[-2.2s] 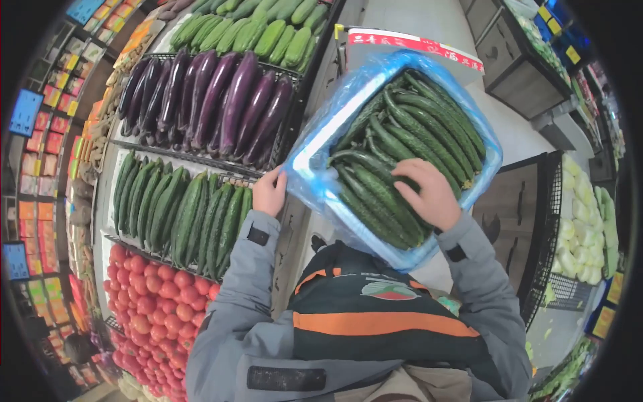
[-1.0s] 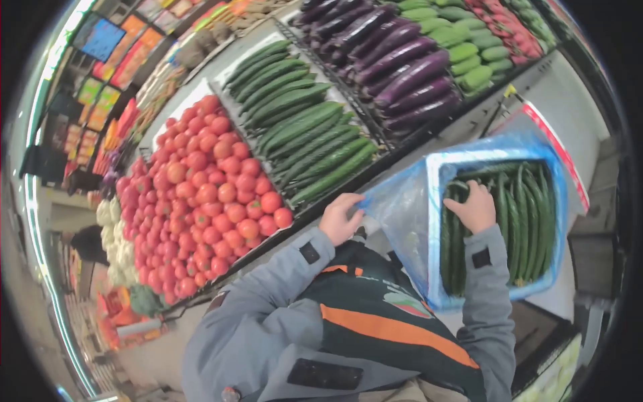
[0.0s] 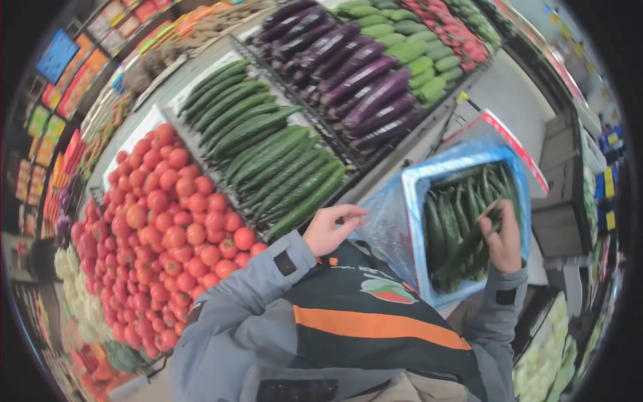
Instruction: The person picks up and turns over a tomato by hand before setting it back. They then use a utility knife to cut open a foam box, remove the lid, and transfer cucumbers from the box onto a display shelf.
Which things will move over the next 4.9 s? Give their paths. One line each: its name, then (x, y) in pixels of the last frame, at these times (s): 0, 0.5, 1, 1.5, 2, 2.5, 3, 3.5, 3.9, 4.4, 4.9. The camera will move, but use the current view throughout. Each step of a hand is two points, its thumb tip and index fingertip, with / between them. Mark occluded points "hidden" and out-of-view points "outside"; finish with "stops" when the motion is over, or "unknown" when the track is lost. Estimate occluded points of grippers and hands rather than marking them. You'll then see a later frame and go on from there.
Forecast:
long green cucumber: (462, 249) (457, 195) (254, 97) (265, 121) (263, 122) (262, 138) (263, 125) (261, 125) stops
long green cucumber: (475, 256) (453, 268) (413, 222) (423, 229) (411, 232) (371, 235) (375, 236) (387, 236) (390, 234) (384, 232) (326, 130)
left hand: (357, 218)/(366, 214) (460, 174)/(468, 197) (269, 115)/(255, 100) (271, 139)/(266, 127) (259, 144)/(263, 135) (247, 148)/(251, 149) (249, 149)/(249, 147) (238, 141)/(235, 131) (230, 152)/(240, 143) (230, 151)/(241, 132) (318, 156)/(351, 152)
right hand: (486, 214)/(488, 218) (449, 255)/(438, 249) (451, 236)/(453, 201) (453, 222)/(449, 205) (438, 214)/(431, 205) (400, 212)/(393, 197) (398, 215)/(390, 202) (405, 220)/(397, 207) (407, 217)/(398, 208) (403, 199)/(394, 192) (456, 161)/(429, 152)

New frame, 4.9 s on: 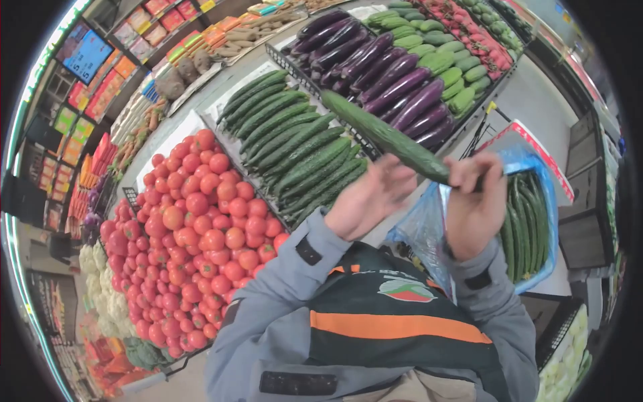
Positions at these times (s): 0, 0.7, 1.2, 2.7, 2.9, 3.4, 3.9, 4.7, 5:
long green cucumber: (387, 139) (324, 141) (321, 140) (311, 151) stops
bunch of green cucumbers: hidden hidden hidden hidden (509, 236) (518, 231) (547, 239) (526, 221) (515, 241)
long green cucumber: hidden hidden hidden hidden hidden hidden (555, 247) (536, 237) (524, 250)
left hand: (372, 163)/(401, 160) (311, 159)/(304, 148) (303, 160)/(298, 146) (393, 244)/(394, 232) (386, 237)/(386, 227) (318, 219)/(318, 212) (333, 214)/(326, 208) (427, 231)/(427, 223) (450, 236)/(450, 229)
right hand: (497, 168)/(474, 161) (464, 222)/(457, 217) (536, 241)/(531, 237) (500, 209)/(510, 201) (506, 209)/(515, 201) (520, 212)/(523, 201) (572, 213)/(576, 196) (556, 201)/(559, 185) (533, 199)/(529, 194)

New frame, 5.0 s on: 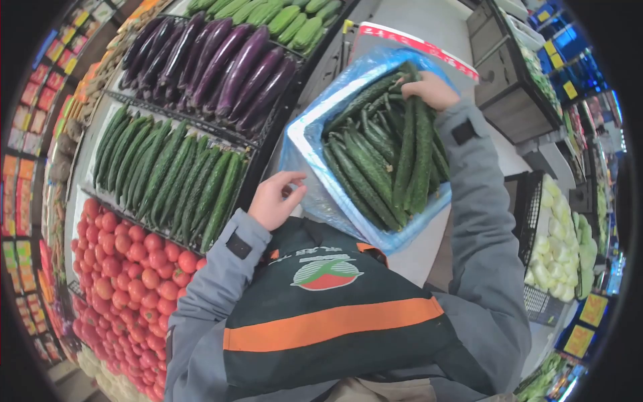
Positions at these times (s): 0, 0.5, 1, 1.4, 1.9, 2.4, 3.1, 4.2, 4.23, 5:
bunch of green cucumbers: (407, 151) (385, 153) hidden hidden hidden hidden hidden hidden hidden hidden
long green cucumber: (423, 156) (406, 121) (258, 244) (231, 260) (232, 239) (225, 180) (221, 182) (209, 186) (209, 185) (208, 194)
long green cucumber: hidden (214, 206) (214, 206) (214, 206) (207, 207) (268, 93) (308, 123) (304, 139) (303, 139) (288, 162)
left hand: (304, 186)/(306, 176) (282, 185)/(288, 174) (220, 242)/(227, 241) (220, 280)/(211, 271) (215, 266)/(209, 249) (214, 205)/(207, 192) (204, 207)/(200, 198) (196, 212)/(174, 205) (196, 213)/(173, 204) (84, 149)/(75, 144)
right hand: (405, 94)/(400, 91) (396, 41)/(385, 46) (173, 206)/(179, 197) (214, 200)/(201, 195) (208, 185)/(195, 192) (258, 105)/(251, 88) (305, 123)/(299, 109) (300, 140)/(295, 128) (299, 140)/(294, 129) (272, 156)/(279, 145)

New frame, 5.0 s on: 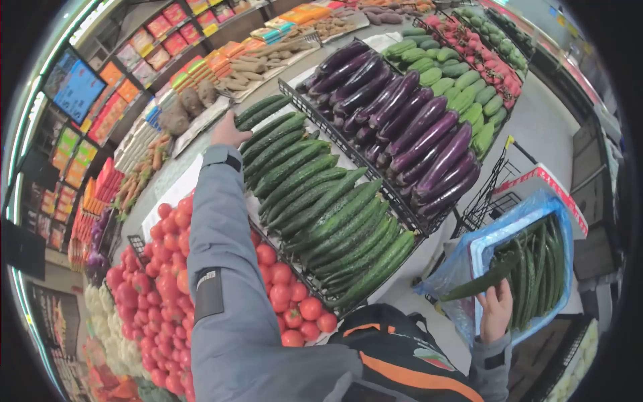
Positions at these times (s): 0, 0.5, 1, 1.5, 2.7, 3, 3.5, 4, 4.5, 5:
long green cucumber: (482, 281) (465, 279) (459, 279) (457, 280) (338, 221) (266, 124) (282, 129) (287, 138) (272, 137) (272, 137)
yellow-tipped green cucumber: hidden hidden hidden hidden (250, 135) (261, 132) (273, 130) (279, 128) (286, 111) (257, 97)
left hand: (250, 133)/(235, 118) (248, 131)/(248, 131) (243, 130)/(244, 132) (246, 129)/(248, 130) (341, 219)/(348, 235) (270, 140)/(263, 127) (279, 125)/(274, 125) (305, 116)/(299, 114) (284, 95)/(288, 94) (243, 73)/(257, 67)
right hand: (494, 283)/(490, 269) (476, 283)/(475, 272) (465, 287)/(470, 271) (465, 286)/(467, 274) (354, 242)/(330, 235) (415, 262)/(406, 254) (423, 283)/(417, 277) (430, 294)/(425, 288) (426, 295)/(420, 290) (425, 288)/(416, 279)

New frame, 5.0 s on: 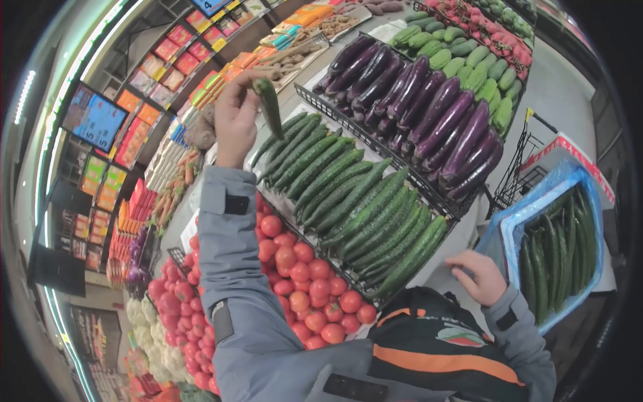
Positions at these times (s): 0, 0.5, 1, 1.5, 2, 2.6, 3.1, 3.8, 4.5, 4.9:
long green cucumber: (373, 206) (373, 206) (373, 206) (373, 206) (373, 206) (379, 197) (295, 151) (297, 136) (295, 142) (295, 142)
yellow-tipped green cucumber: (270, 109) (505, 258) (505, 260) (492, 261) (501, 260) (534, 273) (530, 271) (512, 267) (522, 266) (527, 267)
thick green cucumber: hidden hidden hidden (379, 213) (379, 213) (379, 213) (379, 213) (379, 213) (375, 199) (387, 201)
left hand: (256, 87)/(267, 80) (483, 229)/(498, 213) (285, 153)/(283, 151) (282, 140)/(284, 141) (347, 170)/(347, 163) (357, 213)/(355, 204) (285, 180)/(277, 178) (281, 153)/(279, 148) (376, 245)/(367, 224) (375, 233)/(361, 208)
right hand: (455, 270)/(446, 263) (451, 256)/(456, 260) (484, 268)/(483, 275) (474, 273)/(472, 280) (479, 268)/(477, 277) (504, 272)/(502, 280) (505, 272)/(506, 275) (493, 271)/(494, 280) (495, 272)/(495, 278) (499, 270)/(499, 276)

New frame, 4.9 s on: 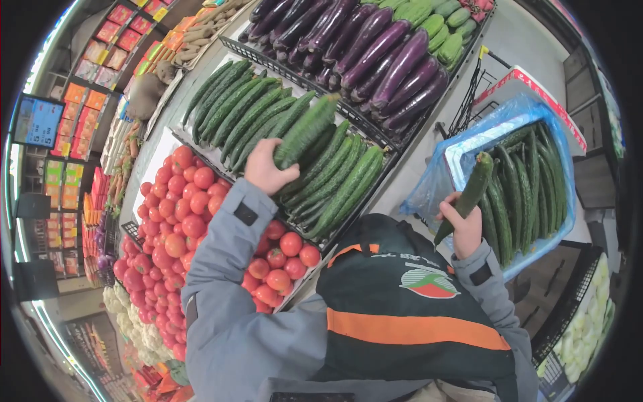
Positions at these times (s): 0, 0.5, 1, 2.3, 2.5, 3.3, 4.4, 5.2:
long green cucumber: (281, 126) (281, 126) (281, 126) (281, 126) (283, 124) (215, 67) (226, 92) hidden
yellow-tipped green cucumber: (470, 193) (452, 190) (444, 191) (437, 195) (441, 191) (452, 193) (450, 195) (497, 250)
thick green cucumber: (304, 132) (180, 65) (215, 79) (216, 87) (216, 87) hidden hidden hidden
left hand: (295, 166)/(279, 143) (177, 90)/(166, 79) (203, 87)/(204, 86) (250, 100)/(252, 106) (286, 163)/(270, 130) (201, 111)/(190, 81) (202, 103)/(205, 97) (506, 262)/(518, 236)
right hand: (442, 200)/(443, 207) (423, 196)/(429, 204) (417, 200)/(422, 206) (413, 204)/(417, 210) (416, 199)/(420, 207) (425, 201)/(429, 205) (424, 201)/(428, 213) (477, 266)/(481, 257)

